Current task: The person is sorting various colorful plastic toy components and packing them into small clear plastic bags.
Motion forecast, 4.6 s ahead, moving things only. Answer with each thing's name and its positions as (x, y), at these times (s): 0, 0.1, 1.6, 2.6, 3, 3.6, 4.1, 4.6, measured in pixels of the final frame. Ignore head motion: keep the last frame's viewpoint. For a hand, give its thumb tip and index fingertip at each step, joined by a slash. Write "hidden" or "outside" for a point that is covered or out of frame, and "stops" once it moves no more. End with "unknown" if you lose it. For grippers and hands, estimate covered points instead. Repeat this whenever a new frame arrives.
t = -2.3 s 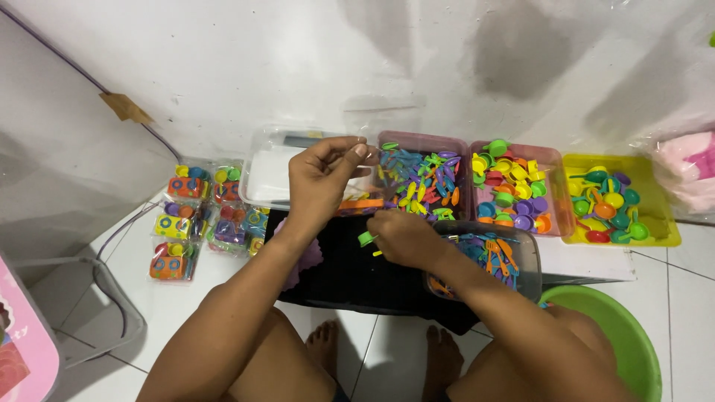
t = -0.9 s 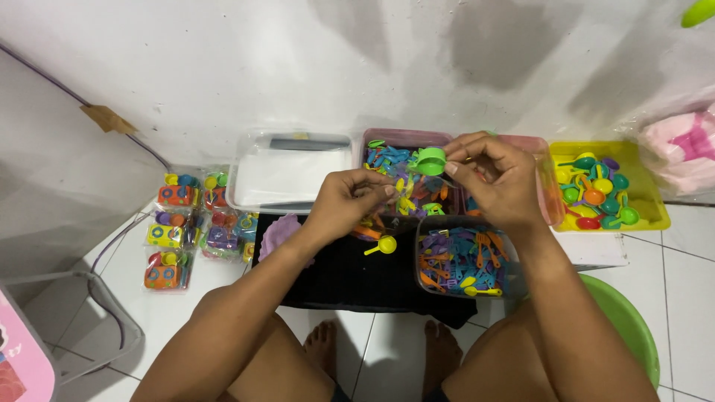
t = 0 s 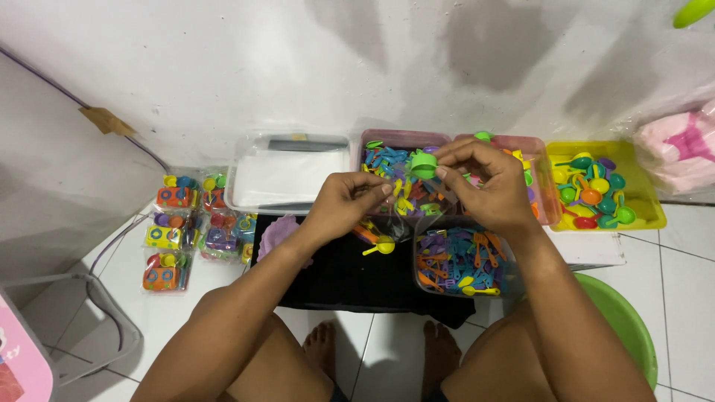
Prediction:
clear plastic bag with orange toy stove: (400, 207) (400, 207) (393, 210) (392, 203) (393, 201) (394, 194) (396, 189) (396, 188)
green toy pot: (422, 165) (420, 173) (413, 176) (410, 177) (410, 180) (415, 183) (392, 215) (388, 215)
left hand: (387, 191)/(391, 187) (386, 193)/(389, 187) (383, 185)/(385, 184) (381, 172)/(389, 173) (382, 175)/(393, 171) (382, 174)/(389, 167) (377, 170)/(388, 165) (374, 164)/(385, 161)
right hand: (436, 170)/(440, 166) (435, 175)/(436, 171) (425, 181)/(428, 177) (414, 190)/(419, 176) (422, 179)/(424, 179) (425, 168)/(424, 176) (425, 170)/(436, 190) (444, 155)/(441, 174)

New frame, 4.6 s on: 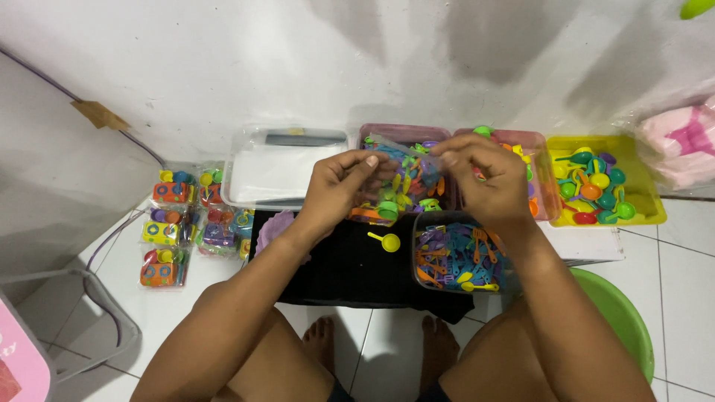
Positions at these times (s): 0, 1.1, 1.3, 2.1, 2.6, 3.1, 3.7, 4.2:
clear plastic bag with orange toy stove: (395, 181) (379, 174) (379, 173) (391, 179) (392, 180) (392, 183) (388, 177) (382, 171)
green toy pot: (388, 209) (373, 201) (373, 202) (378, 208) (375, 210) (377, 211) (384, 207) (387, 200)
yellow toy frying pan: (389, 241) (365, 244) (362, 244) (427, 130) (409, 132) (398, 142) (396, 188) (396, 181)
left hand: (373, 157)/(385, 153) (363, 149)/(368, 139) (362, 148)/(367, 138) (375, 160)/(383, 155) (378, 162)/(385, 153) (379, 162)/(384, 155) (367, 149)/(375, 146) (358, 142)/(367, 139)
right hand: (445, 147)/(441, 167) (383, 246)/(368, 234) (370, 249)/(360, 240) (429, 143)/(422, 128) (414, 139)/(405, 131) (404, 147)/(396, 140) (392, 171)/(401, 104) (406, 190)/(413, 180)

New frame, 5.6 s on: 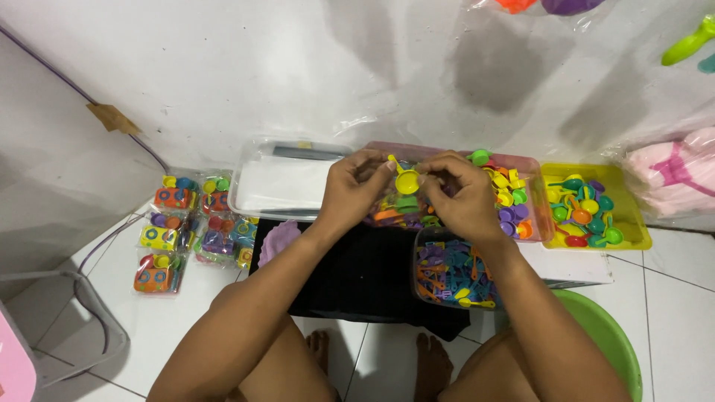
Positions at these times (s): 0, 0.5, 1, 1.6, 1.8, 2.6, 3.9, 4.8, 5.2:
clear plastic bag with orange toy stove: (397, 185) (398, 183) (402, 182) (402, 188) (403, 188) (402, 177) (415, 167) (421, 168) (408, 177)
green toy pot: (406, 204) (405, 199) (414, 201) (417, 204) (415, 205) (401, 192) (404, 192) (416, 194) (410, 205)
yellow toy frying pan: (407, 181) (407, 171) (408, 173) (408, 180) (407, 179) (413, 171) (417, 173) (418, 172) (412, 187)
left hand: (390, 167)/(391, 159) (385, 155)/(387, 150) (385, 158)/(387, 155) (388, 168)/(393, 152) (386, 161)/(389, 149) (388, 167)/(389, 158) (400, 199)/(399, 182) (403, 193)/(403, 180) (397, 187)/(396, 166)
right hand: (418, 184)/(419, 169) (408, 185)/(415, 157) (415, 180)/(420, 159) (417, 180)/(421, 169) (422, 177)/(425, 168) (421, 173)/(429, 162) (419, 181)/(435, 156) (429, 169)/(440, 157) (420, 179)/(426, 171)

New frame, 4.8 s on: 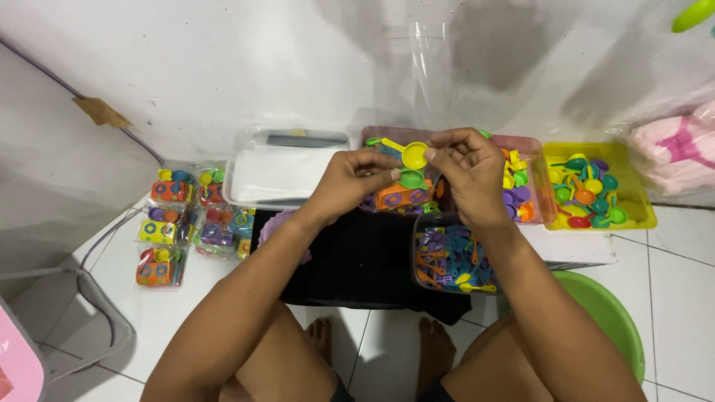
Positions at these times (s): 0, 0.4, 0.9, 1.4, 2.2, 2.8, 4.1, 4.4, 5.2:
clear plastic bag with orange toy stove: (416, 151) (403, 161) (394, 166) (392, 165) (404, 158) (403, 160) (401, 168) (403, 162) (407, 162)
yellow toy frying pan: (413, 155) (408, 171) (401, 170) (400, 180) (412, 157) (411, 158) (409, 160) (417, 157) (411, 160)
left hand: (398, 178)/(398, 164) (392, 172)/(391, 150) (381, 160)/(380, 154) (385, 160)/(385, 155) (389, 167)/(389, 159) (384, 173)/(382, 158) (398, 185)/(398, 177) (388, 163)/(397, 161) (392, 169)/(393, 162)
right hand: (424, 152)/(435, 139) (416, 163)/(422, 154) (399, 174)/(414, 150) (406, 178)/(406, 167) (418, 162)/(428, 143) (424, 156)/(431, 146) (421, 162)/(423, 148) (430, 156)/(432, 144) (423, 156)/(424, 146)

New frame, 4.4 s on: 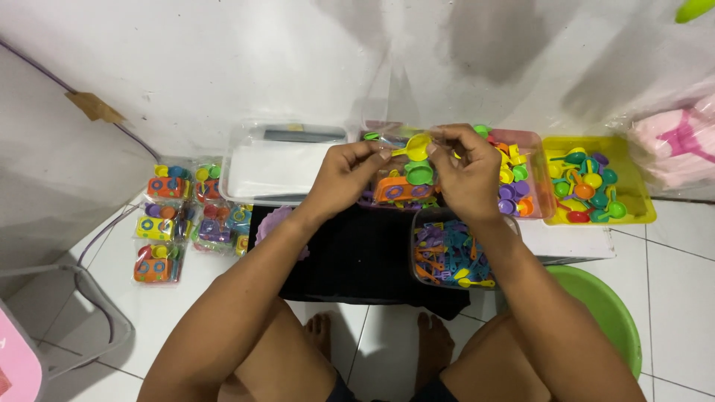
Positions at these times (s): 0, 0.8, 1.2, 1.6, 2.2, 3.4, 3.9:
clear plastic bag with orange toy stove: (402, 153) (406, 153) (402, 158) (398, 156) (395, 160) (390, 145) (398, 142)
green toy pot: (419, 174) (417, 174) (415, 174) (414, 166) hidden (405, 162) (413, 166)
yellow toy frying pan: (417, 147) (411, 151) (408, 154) (405, 144) (404, 151) (393, 135) (403, 139)
left hand: (388, 154)/(396, 152) (391, 161)/(392, 153) (389, 165)/(386, 160) (384, 156)/(381, 150) (380, 161)/(382, 153) (378, 172)/(374, 147) (381, 178)/(381, 153)
right hand: (430, 147)/(432, 134) (423, 147)/(423, 137) (423, 150)/(423, 141) (388, 185)/(407, 126) (408, 159)/(409, 136) (408, 136)/(407, 126) (414, 142)/(420, 125)

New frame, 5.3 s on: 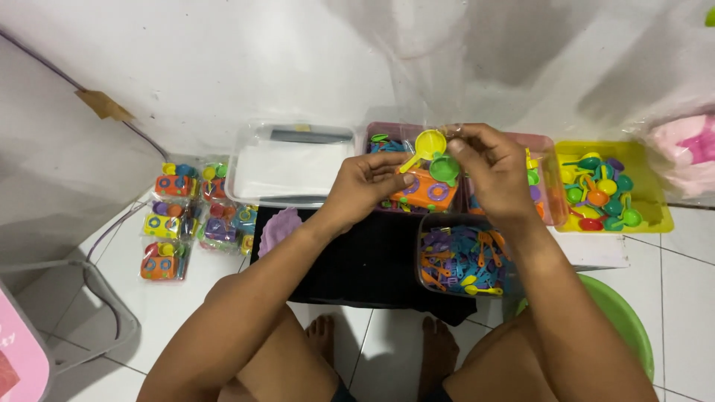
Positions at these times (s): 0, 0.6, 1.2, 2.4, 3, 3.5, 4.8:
clear plastic bag with orange toy stove: (429, 145) (438, 150) (444, 150) (444, 148) (445, 147) (441, 142) (437, 145)
green toy pot: (444, 169) (452, 178) (455, 181) (449, 181) (452, 181) (451, 174) (447, 177)
yellow toy frying pan: (429, 145) (439, 155) (441, 160) (439, 159) (440, 158) (435, 149) (425, 160)
left hand: (414, 182)/(410, 157) (413, 187)/(412, 159) (414, 187)/(413, 163) (407, 173)/(412, 157) (399, 171)/(408, 163) (399, 174)/(404, 158) (405, 183)/(403, 166)

